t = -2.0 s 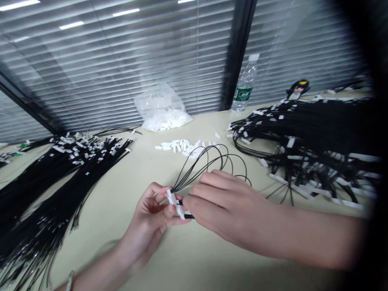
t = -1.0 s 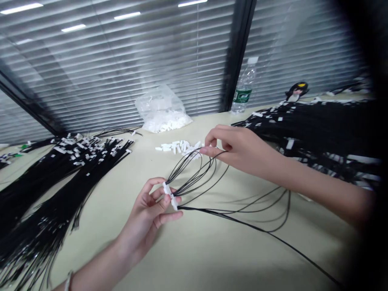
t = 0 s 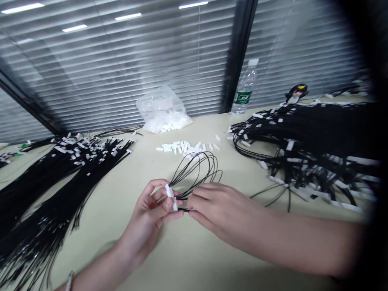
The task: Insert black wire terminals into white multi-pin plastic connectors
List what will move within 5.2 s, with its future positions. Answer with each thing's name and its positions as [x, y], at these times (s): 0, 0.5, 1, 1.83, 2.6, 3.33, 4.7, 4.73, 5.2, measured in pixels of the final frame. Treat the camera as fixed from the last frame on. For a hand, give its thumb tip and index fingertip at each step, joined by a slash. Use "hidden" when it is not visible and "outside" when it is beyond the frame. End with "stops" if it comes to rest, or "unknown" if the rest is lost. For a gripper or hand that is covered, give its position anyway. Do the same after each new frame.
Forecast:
left hand: [175, 198]/[170, 185] [180, 201]/[176, 192] [177, 198]/[176, 191] [174, 192]/[167, 183] [176, 197]/[169, 188] [178, 202]/[169, 193] [179, 206]/[170, 196] stops
right hand: [201, 217]/[193, 215] [196, 205]/[198, 209] [201, 212]/[194, 211] unknown

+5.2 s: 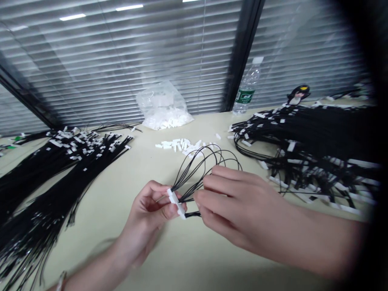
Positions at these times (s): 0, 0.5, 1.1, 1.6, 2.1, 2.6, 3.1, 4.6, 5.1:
black wire harness with white connectors: [191, 182] [191, 182] [193, 185] [194, 177] [185, 172] [185, 172] [185, 175] [191, 177] [191, 176]
left hand: [179, 204]/[170, 193] [180, 206]/[171, 197] [181, 202]/[172, 193] [176, 197]/[169, 186] [168, 189]/[161, 181] [171, 191]/[163, 182] [172, 194]/[164, 185] [176, 195]/[168, 186] [170, 191]/[165, 183]
right hand: [204, 204]/[210, 213] [205, 209]/[207, 218] [208, 185]/[206, 178] [215, 148]/[209, 156] [206, 145]/[206, 138] [194, 199]/[190, 207] [197, 206]/[199, 211] [194, 206]/[191, 210] [261, 100]/[235, 91]

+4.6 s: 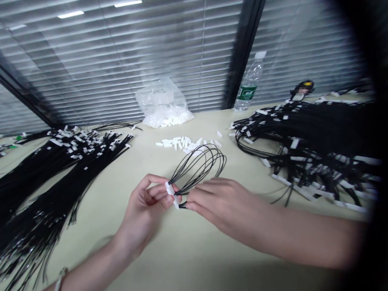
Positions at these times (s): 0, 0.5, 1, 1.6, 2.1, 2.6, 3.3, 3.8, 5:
black wire harness with white connectors: [192, 175] [192, 175] [194, 177] [188, 182] [188, 186] [190, 186] [191, 178] [190, 178] [194, 179]
right hand: [195, 205]/[193, 208] [265, 94]/[237, 85] unknown

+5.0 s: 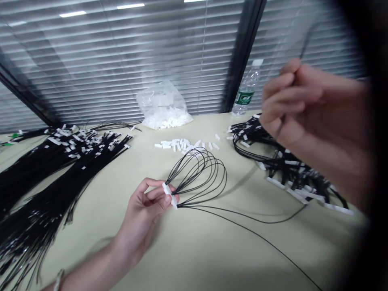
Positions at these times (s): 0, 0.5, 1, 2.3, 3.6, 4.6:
black wire harness with white connectors: [193, 179] [188, 182] [188, 182] [190, 173] [184, 172] [182, 178]
left hand: [173, 194]/[166, 188] [174, 196]/[165, 190] [173, 196]/[165, 191] [167, 194]/[157, 185] [160, 187]/[152, 180] [163, 189]/[157, 186]
right hand: [281, 86]/[258, 87] [204, 188]/[208, 196] [205, 184]/[206, 191] [208, 151]/[210, 148] [202, 215]/[200, 203] [276, 95]/[265, 82]

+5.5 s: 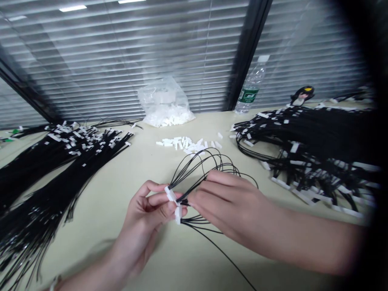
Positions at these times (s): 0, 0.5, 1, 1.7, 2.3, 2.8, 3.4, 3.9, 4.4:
black wire harness with white connectors: [194, 184] [193, 189] [187, 184] [161, 162] [160, 160] [161, 164] [168, 173] [190, 207] [188, 207]
left hand: [176, 200]/[167, 192] [179, 205]/[169, 197] [174, 193]/[167, 186] [143, 173]/[134, 167] [141, 171]/[136, 167] [141, 171]/[135, 166] [147, 176]/[140, 171] [174, 197]/[170, 189] [175, 201]/[173, 191]
right hand: [209, 202]/[203, 212] [198, 209]/[192, 210] [197, 196]/[181, 195] [259, 91]/[250, 87] [250, 103]/[240, 103] [241, 107]/[230, 110] [257, 90]/[231, 98] [193, 203]/[196, 209] [207, 205]/[199, 208]

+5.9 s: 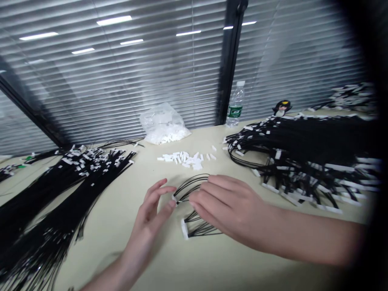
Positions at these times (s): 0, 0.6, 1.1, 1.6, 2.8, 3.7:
left hand: [173, 201]/[176, 193] [179, 210]/[182, 214] [184, 214]/[184, 219] [152, 182]/[154, 193] [171, 209]/[176, 194] [181, 223]/[179, 221]
right hand: [203, 204]/[201, 206] [198, 213]/[193, 209] [197, 216]/[190, 210] [204, 197]/[200, 199] [192, 204]/[191, 207] [198, 209]/[189, 216]

